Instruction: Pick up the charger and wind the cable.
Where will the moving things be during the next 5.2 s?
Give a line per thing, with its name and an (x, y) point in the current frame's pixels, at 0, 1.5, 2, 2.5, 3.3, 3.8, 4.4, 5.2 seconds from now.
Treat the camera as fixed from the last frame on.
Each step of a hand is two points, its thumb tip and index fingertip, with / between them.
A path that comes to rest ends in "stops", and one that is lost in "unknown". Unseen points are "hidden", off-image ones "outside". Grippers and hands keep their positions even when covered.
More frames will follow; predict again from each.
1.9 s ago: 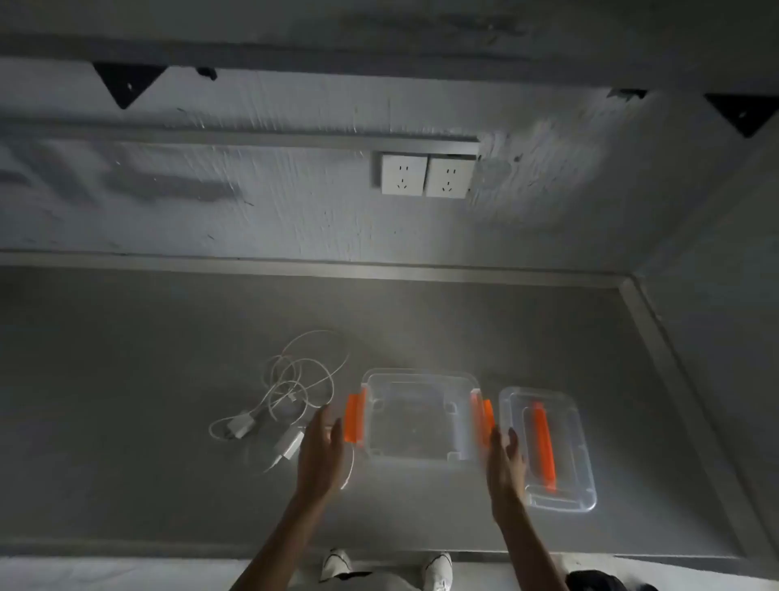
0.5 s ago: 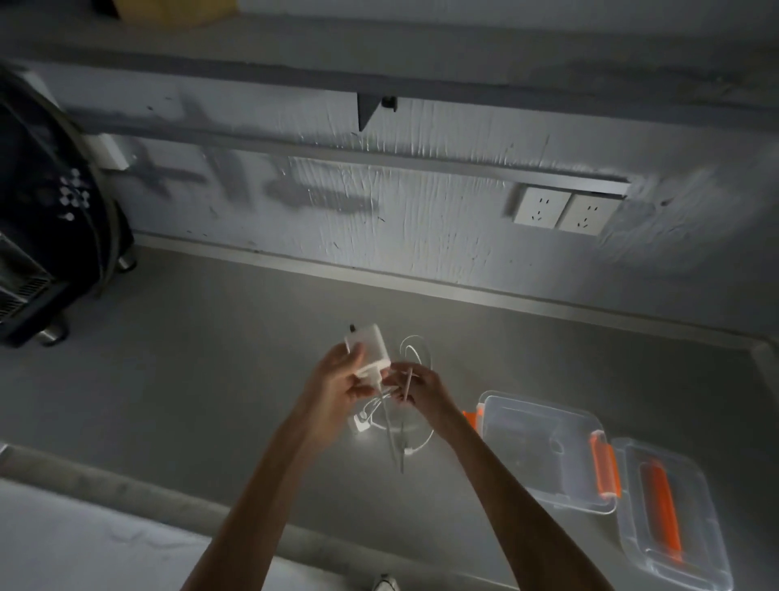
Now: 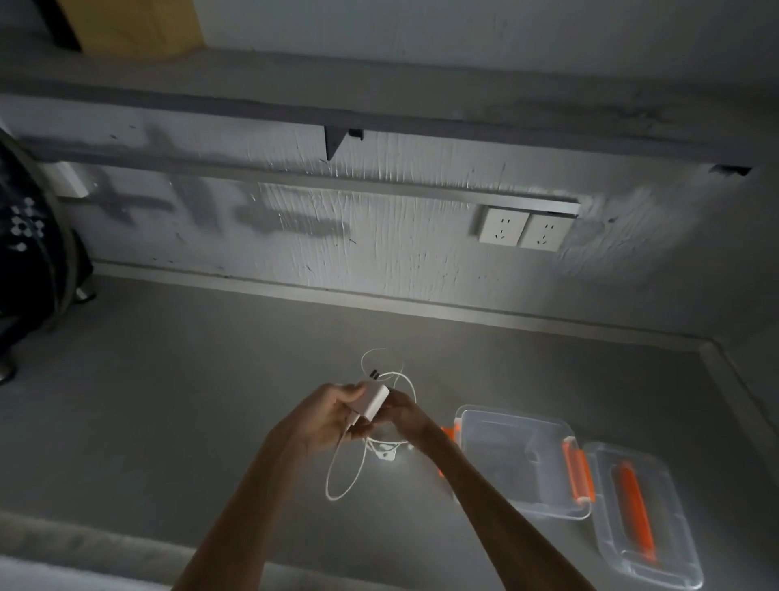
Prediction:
white charger with cable: (371, 400) (375, 384) (433, 345) (553, 347) (601, 327) (673, 347) (578, 275) (648, 333)
left hand: (367, 388)/(380, 393) (376, 381)/(381, 376) (440, 339)/(437, 340) (576, 342)/(557, 343) (599, 335)/(592, 318) (686, 359)/(691, 324) (567, 281)/(562, 279) (686, 339)/(687, 308)
right hand: (377, 421)/(365, 411) (406, 341)/(387, 342) (449, 387)/(430, 387) (677, 376)/(659, 385) (658, 365)/(633, 359) (711, 303)/(694, 294) (654, 398)/(632, 375) (645, 322)/(622, 334)

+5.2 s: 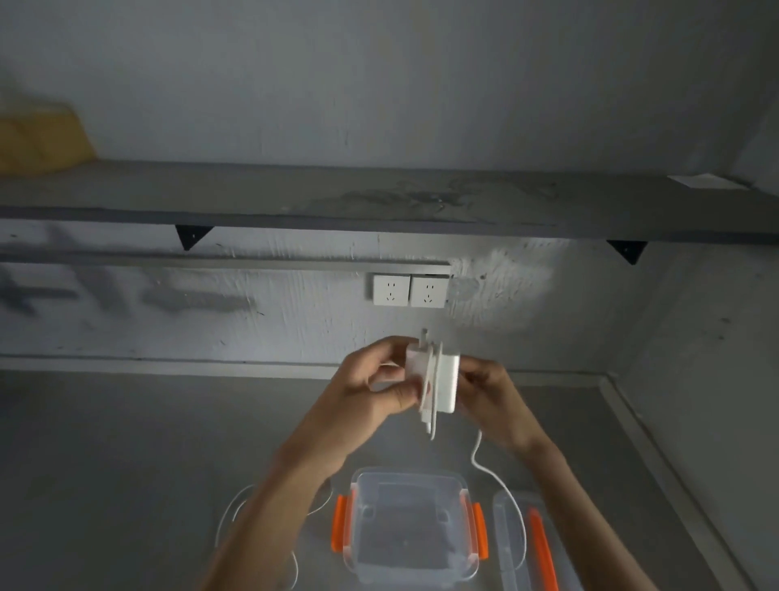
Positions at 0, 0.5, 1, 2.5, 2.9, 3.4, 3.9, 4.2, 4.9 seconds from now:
white charger with cable: (432, 379) (401, 354) (465, 400) (468, 358) (407, 352) (477, 425) (445, 386) (438, 384) (390, 386)
left hand: (425, 383)/(435, 356) (392, 362)/(402, 358) (455, 399)/(464, 376) (457, 378)/(478, 346) (394, 367)/(410, 352) (466, 422)/(480, 408) (437, 404)/(459, 372) (424, 398)/(445, 368) (373, 353)/(388, 359)
right hand: (433, 369)/(421, 382) (456, 435)/(442, 435) (487, 341)/(478, 335) (476, 382)/(461, 399) (466, 448)/(444, 441) (501, 359)/(490, 361) (459, 389)/(438, 370) (448, 387)/(427, 375) (408, 402)/(402, 360)

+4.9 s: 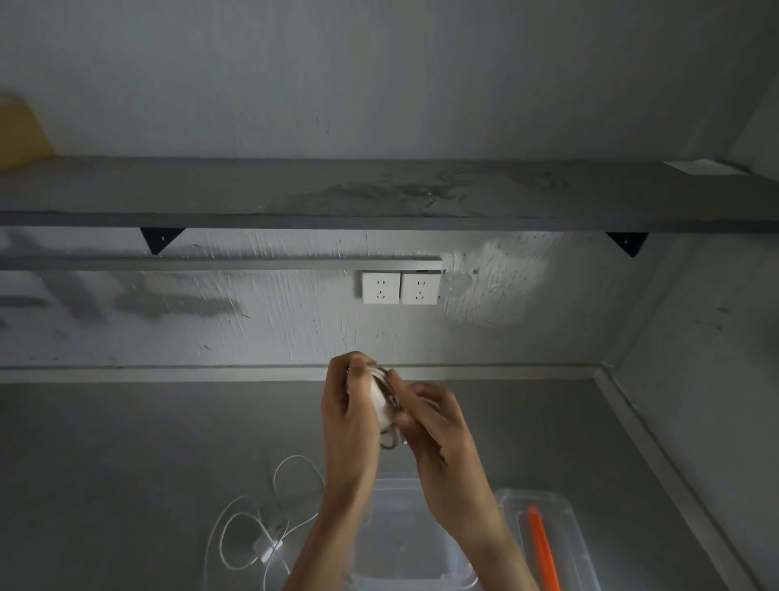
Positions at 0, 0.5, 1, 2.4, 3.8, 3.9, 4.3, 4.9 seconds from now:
white charger with cable: (381, 400) (372, 414) (396, 420) (397, 423) (315, 432) (314, 443) (317, 452) (363, 448)
left hand: (361, 364)/(378, 371) (356, 367)/(374, 381) (384, 365)/(403, 377) (385, 384)/(406, 389) (294, 405)/(312, 398) (305, 412)/(319, 407) (291, 404)/(315, 398) (338, 395)/(370, 409)
right hand: (401, 416)/(393, 371) (416, 406)/(404, 396) (434, 395)/(422, 381) (414, 432)/(396, 426) (341, 466)/(342, 457) (337, 476)/(342, 470) (362, 454)/(361, 463) (393, 469)/(397, 472)

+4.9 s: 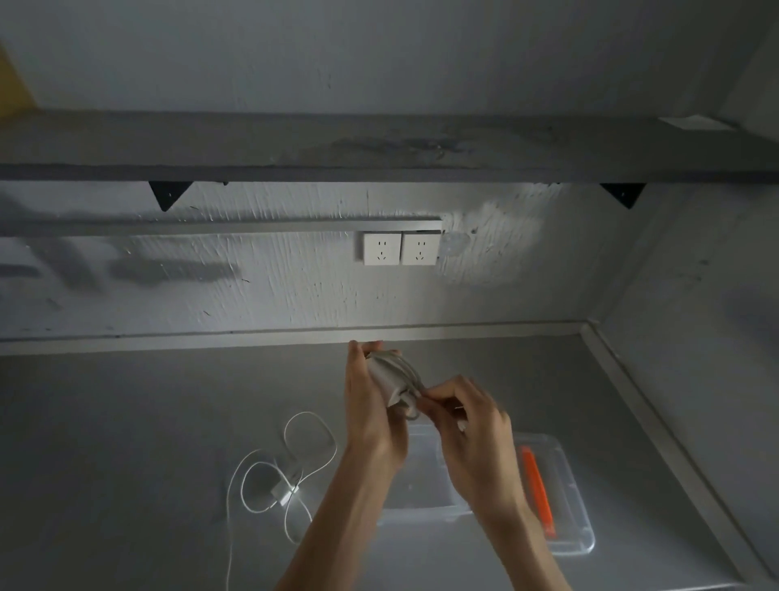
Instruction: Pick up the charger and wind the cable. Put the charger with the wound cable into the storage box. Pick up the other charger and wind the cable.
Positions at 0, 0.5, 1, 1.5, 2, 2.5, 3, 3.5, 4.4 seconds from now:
white charger with cable: (394, 380) (399, 387) (411, 392) (400, 462) (385, 467) stops
white charger with long cable: (282, 492) (282, 492) (282, 492) (282, 492) (282, 492) (282, 492) (283, 496) (269, 496) (276, 359)
left hand: (361, 340)/(391, 352) (383, 364)/(385, 366) (394, 374)/(397, 399) (359, 463)/(344, 453) (357, 483)/(351, 457) (362, 476)/(352, 458) (281, 538)/(277, 513) (265, 500)/(253, 503) (274, 372)/(289, 343)
right hand: (419, 399)/(423, 403) (398, 415)/(412, 354) (427, 383)/(424, 371) (413, 470)/(416, 452) (398, 481)/(397, 477) (401, 470)/(421, 457) (297, 496)/(297, 475) (318, 459)/(319, 445) (292, 319)/(288, 315)

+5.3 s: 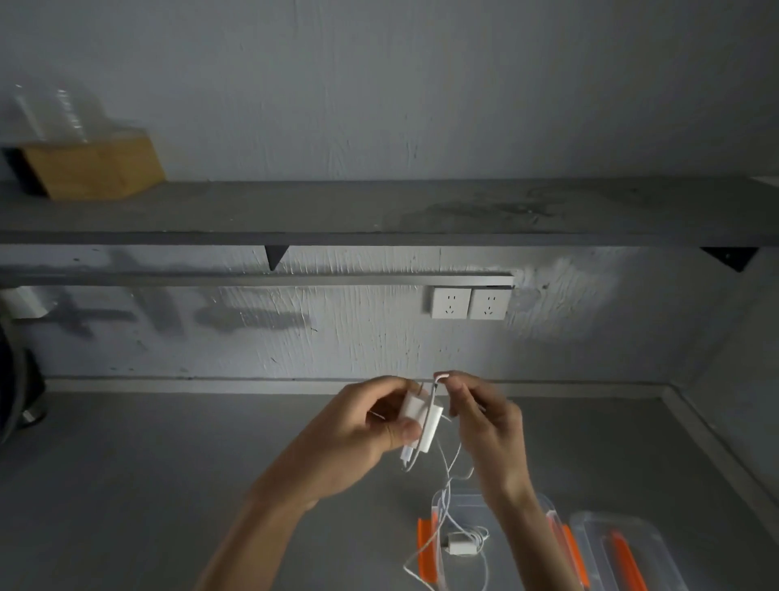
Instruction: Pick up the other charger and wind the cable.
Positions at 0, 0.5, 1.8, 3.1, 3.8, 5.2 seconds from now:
white charger with long cable: (421, 423) (436, 393) (523, 411) (428, 286) (403, 175) (581, 371)
left hand: (420, 427)/(434, 404) (437, 397)/(435, 377) (512, 416)/(513, 390) (432, 307)/(435, 272) (425, 198)/(442, 166) (591, 386)/(598, 340)
right hand: (447, 381)/(431, 384) (476, 439)/(472, 445) (608, 370)/(593, 369) (615, 383)/(595, 363) (525, 475)/(532, 484) (582, 335)/(562, 338)

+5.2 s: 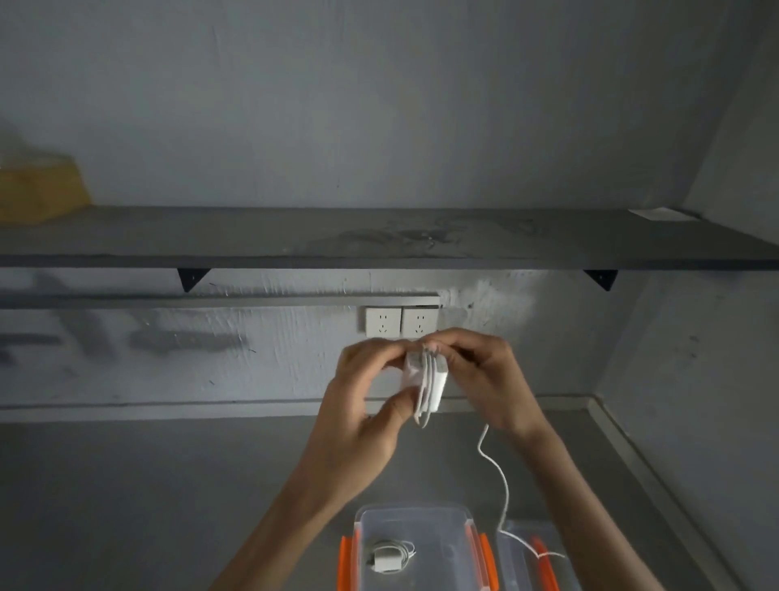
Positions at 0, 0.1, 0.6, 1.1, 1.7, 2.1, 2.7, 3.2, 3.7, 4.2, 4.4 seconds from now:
white charger with long cable: (425, 379) (401, 356) (418, 402) (458, 413) (443, 421) (425, 385) (453, 426) (402, 387) (466, 428) (428, 425) (465, 440)
left hand: (422, 391)/(427, 350) (401, 361)/(401, 329) (411, 405)/(419, 382) (456, 421)/(465, 384) (435, 409)/(448, 400) (423, 390)/(430, 359) (446, 424)/(461, 403) (391, 391)/(403, 375) (459, 434)/(466, 393) (415, 417)/(425, 408) (459, 439)/(465, 418)
right hand: (428, 347)/(414, 351) (407, 377)/(397, 397) (465, 385)/(454, 380) (447, 395)/(440, 372) (463, 372)/(456, 372) (430, 395)/(417, 405) (474, 376)/(465, 376) (431, 465)/(420, 465) (476, 391)/(459, 408) (477, 459)/(455, 458) (493, 406)/(479, 410)

